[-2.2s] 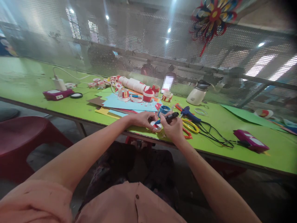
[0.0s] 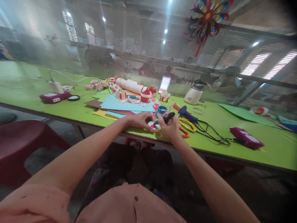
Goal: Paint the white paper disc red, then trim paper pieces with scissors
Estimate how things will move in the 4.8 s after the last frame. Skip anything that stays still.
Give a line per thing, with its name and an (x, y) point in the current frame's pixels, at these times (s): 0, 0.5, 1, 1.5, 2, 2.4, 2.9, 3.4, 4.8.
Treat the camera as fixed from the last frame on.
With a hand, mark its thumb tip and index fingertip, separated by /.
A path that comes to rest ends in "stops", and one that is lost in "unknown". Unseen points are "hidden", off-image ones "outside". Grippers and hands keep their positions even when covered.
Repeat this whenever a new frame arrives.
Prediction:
black marker with blue tip: (165, 119) (169, 117) (170, 117) (174, 110) (169, 116) (168, 117) (167, 117) (166, 117) (168, 117)
right hand: (159, 116)/(163, 122) (164, 113)/(165, 118) (163, 112)/(164, 117) (169, 111)/(168, 111) (162, 114)/(164, 117) (160, 116)/(162, 119) (159, 115)/(162, 119) (158, 115)/(161, 119) (161, 115)/(163, 119)

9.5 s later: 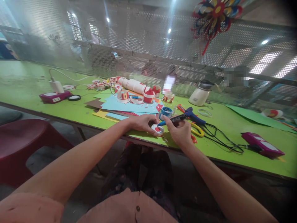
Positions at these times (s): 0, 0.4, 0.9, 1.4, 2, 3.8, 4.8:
black marker with blue tip: (173, 120) (172, 120) (172, 121) (177, 120) (184, 101) hidden (186, 108)
right hand: (164, 118)/(169, 126) (164, 118)/(168, 126) (164, 119)/(169, 127) (170, 116)/(171, 123) (177, 98)/(179, 103) unknown

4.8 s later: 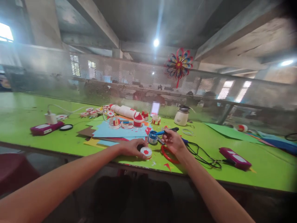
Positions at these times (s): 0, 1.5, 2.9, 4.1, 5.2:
black marker with blue tip: (167, 131) (167, 130) hidden (160, 120) (160, 137)
white paper disc with red center: (146, 152) (146, 152) (154, 150) (154, 150) (147, 151)
left hand: (147, 160)/(148, 151) (147, 160)/(147, 151) (153, 158)/(156, 146) (154, 159)/(156, 146) (147, 158)/(147, 149)

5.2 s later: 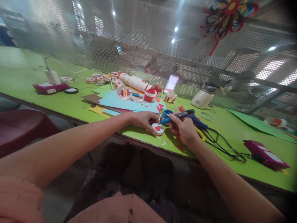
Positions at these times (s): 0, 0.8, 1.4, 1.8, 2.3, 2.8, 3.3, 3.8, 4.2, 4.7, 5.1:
right hand: (169, 115)/(171, 118) (165, 116)/(168, 119) (164, 117)/(167, 119) (164, 117)/(167, 120) (163, 117)/(166, 121) (170, 113)/(172, 117) (166, 116)/(168, 120) (165, 116)/(168, 120) (164, 117)/(168, 122) (169, 114)/(171, 119) (168, 114)/(170, 119)

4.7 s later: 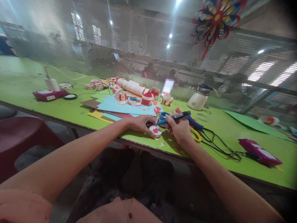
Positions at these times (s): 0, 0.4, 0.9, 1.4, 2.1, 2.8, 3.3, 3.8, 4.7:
right hand: (165, 116)/(167, 120) (164, 116)/(166, 121) (162, 117)/(165, 122) (161, 117)/(166, 126) (163, 117)/(165, 123) (160, 120)/(164, 124) (159, 120)/(163, 124) (162, 117)/(165, 122) (160, 120)/(163, 123)

